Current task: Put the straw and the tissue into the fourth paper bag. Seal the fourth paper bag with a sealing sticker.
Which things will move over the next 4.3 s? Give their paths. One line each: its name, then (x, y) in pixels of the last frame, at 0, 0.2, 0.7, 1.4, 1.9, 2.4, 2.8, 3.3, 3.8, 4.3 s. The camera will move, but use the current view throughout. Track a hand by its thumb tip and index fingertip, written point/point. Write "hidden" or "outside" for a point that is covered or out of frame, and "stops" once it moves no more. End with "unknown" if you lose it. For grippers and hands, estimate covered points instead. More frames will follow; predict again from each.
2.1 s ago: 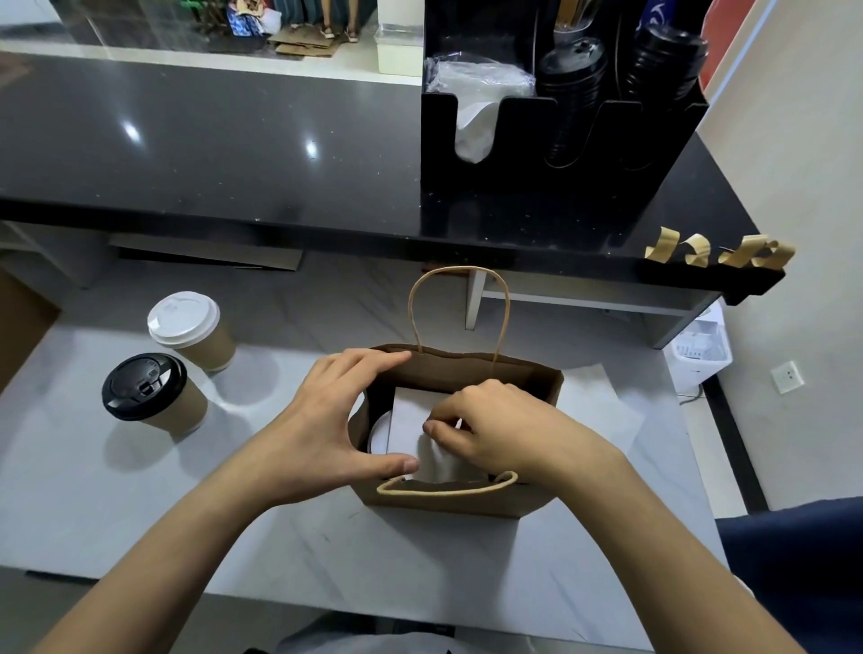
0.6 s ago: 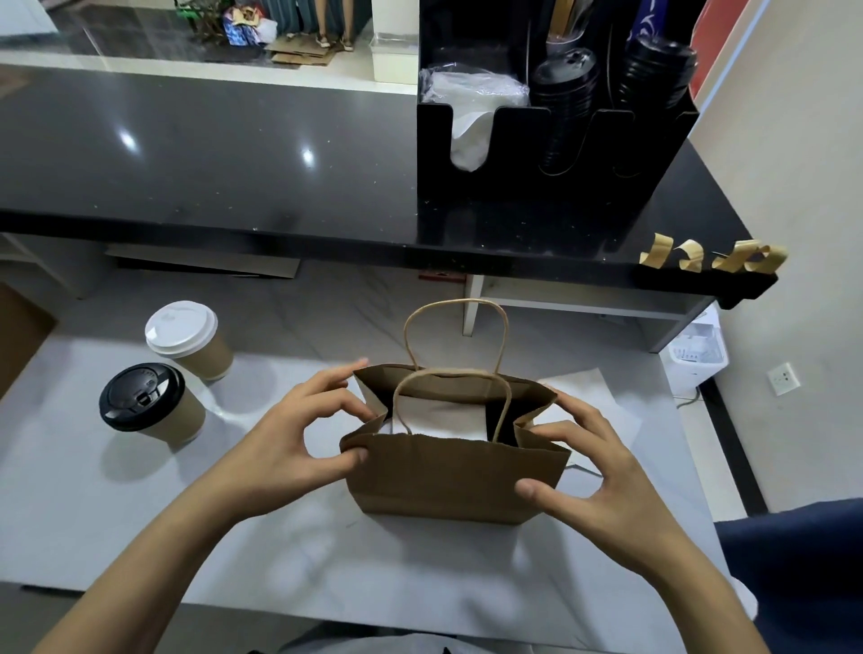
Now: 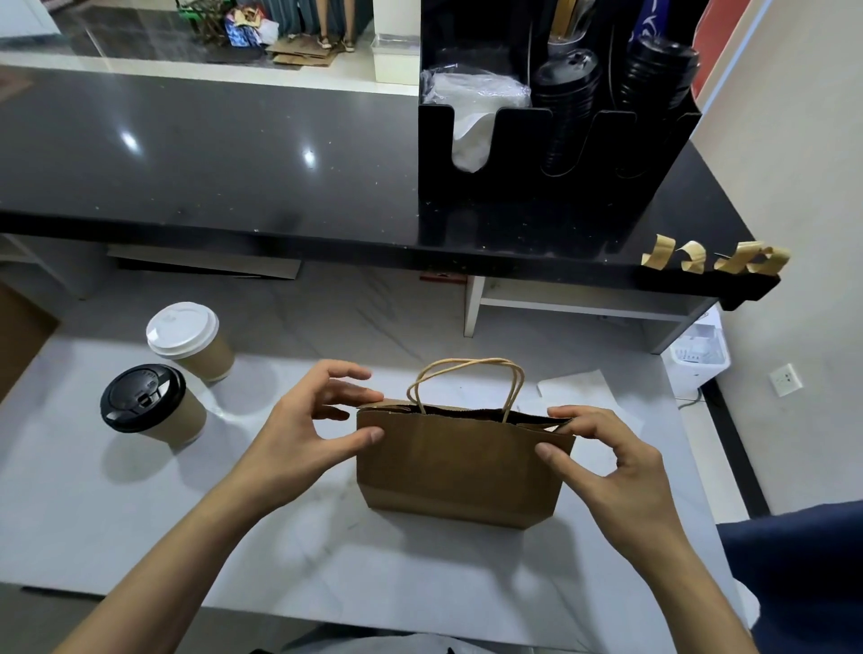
brown paper bag: (461, 463) (470, 466) (505, 475) (524, 474) (524, 474) (524, 474) (525, 473) (525, 480) stops
tan sealing sticker: (658, 252) (658, 252) (658, 252) (658, 252) (664, 245) (661, 256) (645, 241) (524, 303) (467, 370) (457, 410)
left hand: (381, 433)/(372, 391) (386, 424)/(400, 403) (422, 426)/(438, 415) (440, 427)/(455, 413) (440, 427)/(455, 411) (442, 425)/(456, 411) (442, 424)/(455, 408) (442, 420)/(456, 404) (442, 417)/(452, 402) (435, 417)/(447, 402)
right hand: (544, 454)/(560, 446) (553, 456)/(577, 431) (598, 476)/(601, 456) (662, 348)/(656, 347) (655, 255)/(657, 257) (685, 242)/(656, 263) (649, 232)/(639, 256) (539, 305)/(525, 297) (460, 367)/(450, 350) (448, 425)/(433, 397)

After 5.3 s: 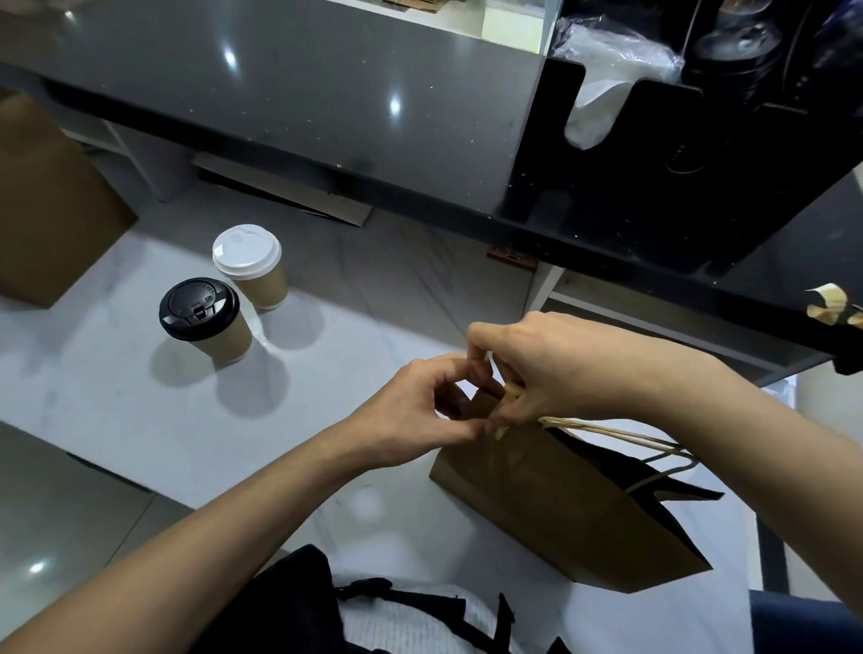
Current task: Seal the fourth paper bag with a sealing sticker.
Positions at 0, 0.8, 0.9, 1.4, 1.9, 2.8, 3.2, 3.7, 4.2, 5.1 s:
brown paper bag: (566, 499) (568, 496) (569, 496) (571, 498) (562, 491) (528, 471) (516, 466) (534, 478) stops
tan sealing sticker: (504, 409) (507, 413) (506, 415) (509, 418) (504, 417) (474, 404) (461, 402) (466, 404) stops
left hand: (485, 424)/(498, 394) (494, 427)/(491, 391) (495, 429)/(492, 392) (503, 419)/(514, 408) (491, 415)/(505, 405) (467, 413)/(486, 394) (455, 414)/(472, 391) (542, 450)/(537, 432) (595, 458)/(614, 400) (597, 448)/(612, 410)
right hand: (486, 430)/(478, 369) (506, 394)/(508, 365) (505, 400)/(513, 371) (511, 402)/(524, 383) (534, 402)/(536, 394) (623, 486)/(629, 437) (616, 466)/(620, 447) (618, 464)/(618, 450) (620, 462)/(621, 445) (846, 308)/(842, 314)

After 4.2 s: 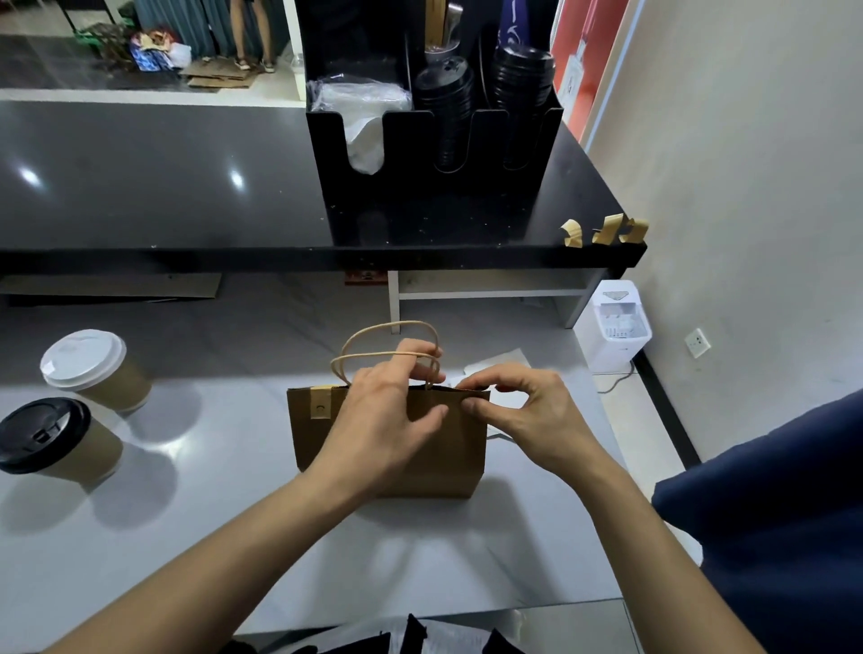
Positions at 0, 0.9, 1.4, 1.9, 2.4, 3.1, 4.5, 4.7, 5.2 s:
tan sealing sticker: (572, 233) (572, 230) (567, 227) (519, 257) (493, 315) (479, 377) (467, 393) stops
left hand: (445, 406)/(440, 354) (446, 398)/(443, 363) (441, 395)/(438, 362) (442, 395)/(438, 362) (440, 397)/(436, 366) (442, 396)/(435, 373) (454, 398)/(441, 373) stops
right hand: (469, 401)/(462, 387) (575, 232)/(579, 238) (574, 231)/(577, 238) (532, 283)/(515, 269) (507, 305)/(491, 314) (469, 376)/(477, 330) (462, 392)/(463, 373) (466, 381)/(462, 374) (454, 370)/(459, 374)

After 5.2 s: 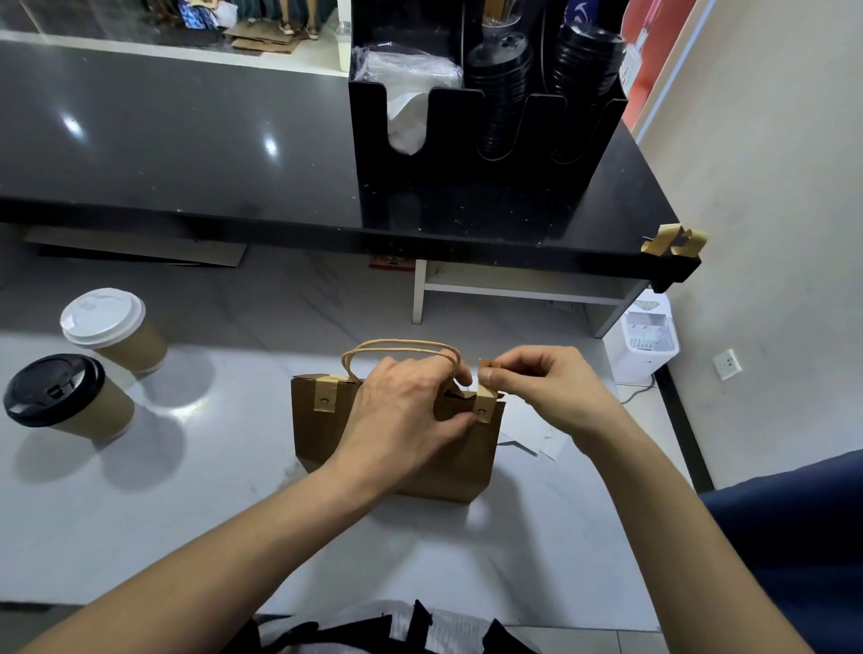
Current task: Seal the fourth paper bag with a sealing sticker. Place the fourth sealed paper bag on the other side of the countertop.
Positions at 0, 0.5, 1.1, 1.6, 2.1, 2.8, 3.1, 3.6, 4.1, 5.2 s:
brown paper bag: (407, 448) (407, 446) (406, 447) (406, 446) (405, 449) (398, 453) (397, 454) (395, 450) (395, 444) (329, 392)
tan sealing sticker: (325, 394) (325, 392) (325, 393) (324, 394) (324, 397) (321, 399) (320, 399) (323, 397) (325, 395) (234, 315)
tan sealing sticker: (485, 398) (484, 406) (484, 406) (479, 405) (484, 407) (481, 411) (485, 407) (480, 415) (483, 410) (405, 290)
left hand: (478, 408)/(465, 378) (478, 407)/(465, 376) (477, 406)/(464, 377) (477, 407)/(464, 379) (468, 410)/(462, 375) (454, 413)/(461, 359) (439, 421)/(447, 351) (339, 437)/(339, 396) (344, 486)/(310, 406) (278, 454)/(194, 359)
right hand: (478, 375)/(483, 380) (472, 392)/(478, 388) (486, 369)/(484, 382) (480, 404)/(480, 403) (479, 417)/(477, 403) (476, 417)/(474, 412) (479, 419)/(478, 402) (472, 456)/(488, 379) (446, 507)/(486, 420) (395, 417)/(447, 338)

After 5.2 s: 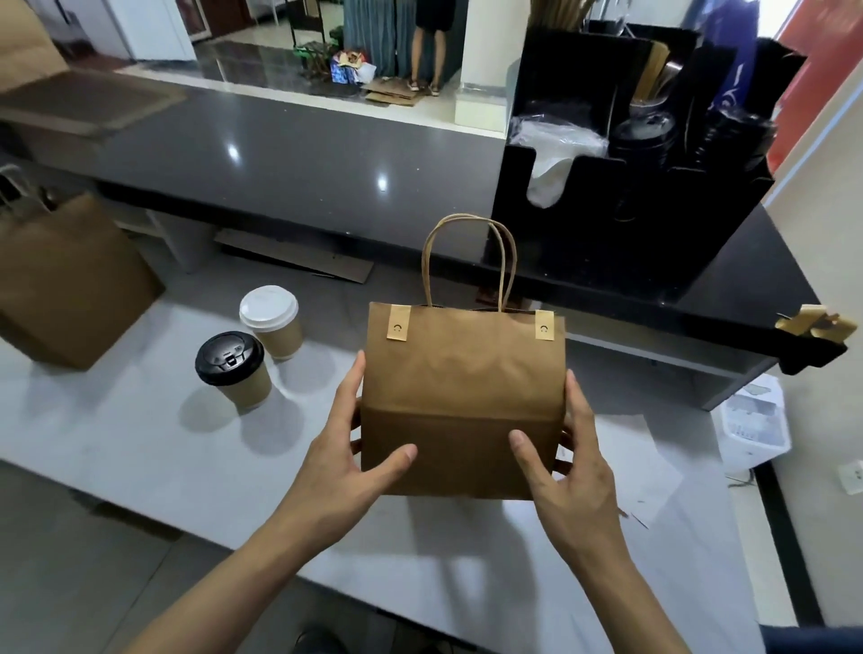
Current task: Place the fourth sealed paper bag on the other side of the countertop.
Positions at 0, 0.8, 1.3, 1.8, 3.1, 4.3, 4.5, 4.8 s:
brown paper bag: (462, 402) (156, 418) outside outside outside outside outside outside
tan sealing sticker: (399, 322) outside outside outside outside outside outside outside
tan sealing sticker: (545, 325) (170, 298) outside outside outside outside outside outside
left hand: (412, 447)/(363, 353) (93, 489)/outside outside outside outside outside outside outside
right hand: (514, 437)/(574, 375) (234, 437)/(291, 341) outside outside outside outside outside outside

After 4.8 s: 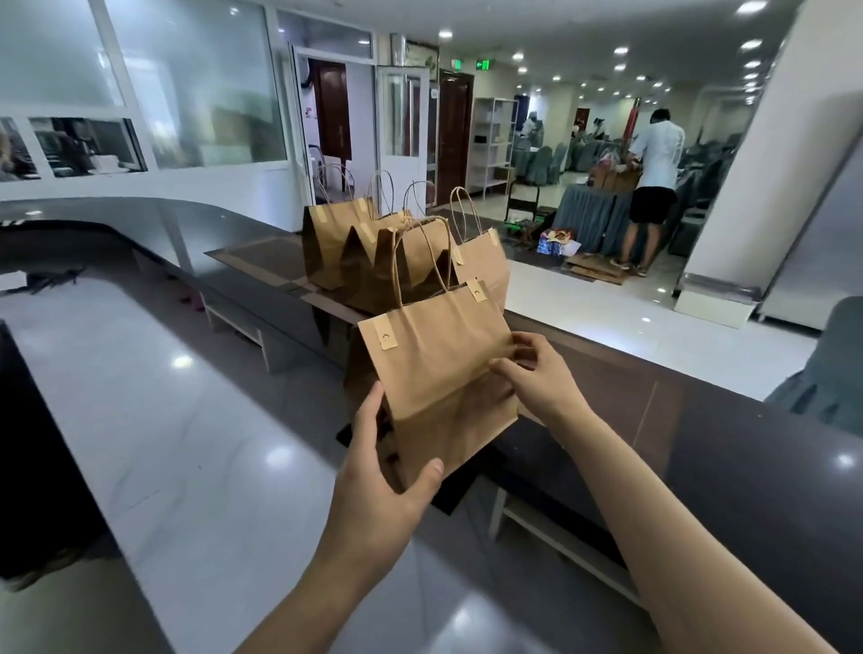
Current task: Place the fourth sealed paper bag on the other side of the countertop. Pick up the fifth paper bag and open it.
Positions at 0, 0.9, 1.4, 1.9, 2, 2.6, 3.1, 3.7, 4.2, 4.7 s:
brown paper bag: (434, 380) (488, 348) (502, 325) (510, 310) (512, 307) (515, 303) (515, 314) stops
tan sealing sticker: (384, 333) (477, 315) (501, 292) (509, 279) (511, 276) (513, 271) (512, 270) (512, 270) (512, 270) hidden
tan sealing sticker: (477, 290) (530, 274) (533, 256) (538, 248) (539, 247) (543, 244) (542, 247) (542, 247) (542, 247) hidden
left hand: (437, 460)/(388, 381) (518, 413)/(482, 343) (532, 387)/(505, 323) (534, 366)/(511, 307) (534, 362)/(513, 306) (532, 354)/(514, 297) (518, 356)/(504, 306) (553, 380)/(549, 324) (643, 474)/(658, 404) (703, 617)/(757, 569)
right hand: (490, 360)/(508, 335) (533, 338)/(552, 312) (524, 328)/(534, 307) (527, 330)/(536, 313) (527, 330)/(537, 313) (538, 330)/(547, 315) (545, 329)/(556, 313) (606, 349)/(625, 329) (758, 450)/(800, 426) outside

